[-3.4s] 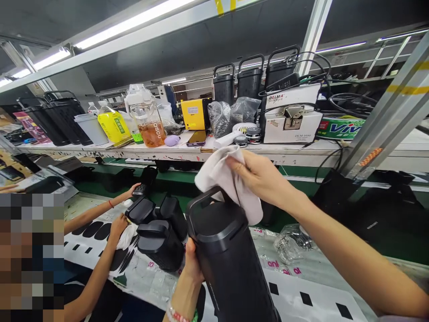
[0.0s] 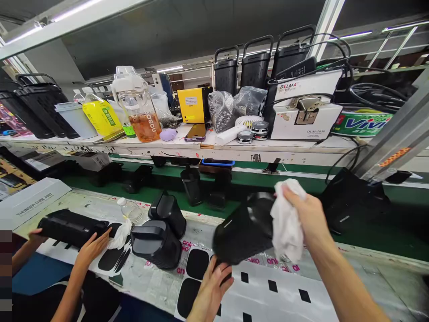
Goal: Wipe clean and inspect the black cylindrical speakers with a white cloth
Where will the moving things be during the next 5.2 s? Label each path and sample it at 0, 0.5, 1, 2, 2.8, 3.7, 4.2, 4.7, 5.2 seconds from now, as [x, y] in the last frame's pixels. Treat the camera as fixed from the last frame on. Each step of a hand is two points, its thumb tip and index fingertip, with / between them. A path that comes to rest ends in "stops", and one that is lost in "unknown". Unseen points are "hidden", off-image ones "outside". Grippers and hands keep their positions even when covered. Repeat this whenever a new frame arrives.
white cloth: [287, 222] [262, 264] [259, 262] [259, 262] hidden hidden hidden hidden hidden
black cylindrical speaker with handle: [243, 233] [203, 256] [186, 250] [183, 246] [228, 261] [230, 261] [232, 268] stops
black pad with square cutout: [215, 268] [215, 268] [215, 268] [216, 275] [229, 253] [233, 244] [205, 246] [201, 246] [199, 247]
left hand: [202, 258]/[205, 252] [186, 270]/[162, 246] [193, 256]/[176, 238] [192, 248]/[175, 230] [236, 274]/[230, 245] [236, 274]/[222, 241] [251, 313]/[214, 238] [247, 299]/[213, 238] [248, 298]/[214, 237]
right hand: [275, 189]/[274, 199] [258, 241]/[257, 236] [215, 269]/[210, 259] [236, 274]/[234, 279] [256, 253]/[259, 232] [269, 236]/[277, 245] [250, 240]/[258, 249] [247, 241]/[254, 249] [246, 241]/[253, 248]

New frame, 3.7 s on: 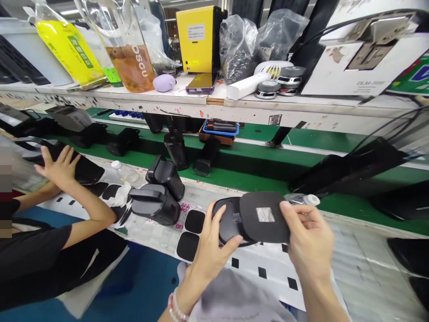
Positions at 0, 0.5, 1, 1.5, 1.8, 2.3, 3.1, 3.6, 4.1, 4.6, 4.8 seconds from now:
black pad with square cutout: [265, 216] [242, 221] [239, 222] [238, 222] [238, 222] [237, 222] [238, 222] [237, 222] [237, 222] [279, 223] [243, 217]
left hand: [237, 234]/[224, 206] [248, 264]/[215, 203] [244, 253]/[214, 202] [245, 252]/[215, 202] [245, 251]/[215, 202] [245, 251]/[215, 202] [246, 254]/[215, 203] [246, 253]/[215, 203] [244, 251]/[215, 203] [242, 246]/[213, 203] [245, 252]/[218, 204]
right hand: [279, 204]/[284, 212] [257, 206]/[262, 215] [253, 208]/[259, 215] [252, 207]/[257, 214] [250, 207]/[256, 214] [250, 207]/[256, 213] [250, 209]/[256, 215] [249, 210]/[255, 215] [248, 210]/[254, 215] [281, 215]/[290, 221] [260, 208]/[265, 212]

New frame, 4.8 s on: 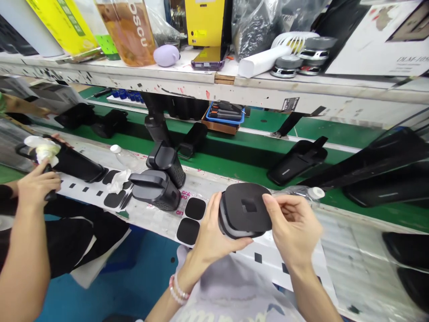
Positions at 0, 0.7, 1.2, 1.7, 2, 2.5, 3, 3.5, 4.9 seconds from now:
right hand: [267, 197]/[272, 202] [259, 199]/[264, 206] [257, 200]/[263, 205] [257, 200]/[262, 206] [256, 202]/[261, 206] [258, 203]/[263, 208] stops

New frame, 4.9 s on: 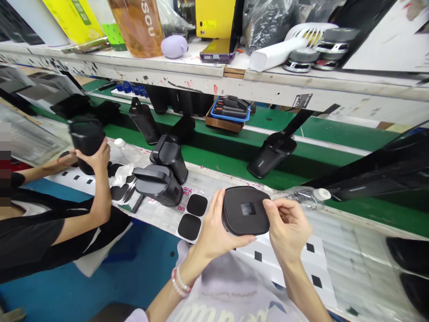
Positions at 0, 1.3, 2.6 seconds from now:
right hand: [265, 199]/[269, 205] [262, 199]/[268, 205] [255, 198]/[266, 210]

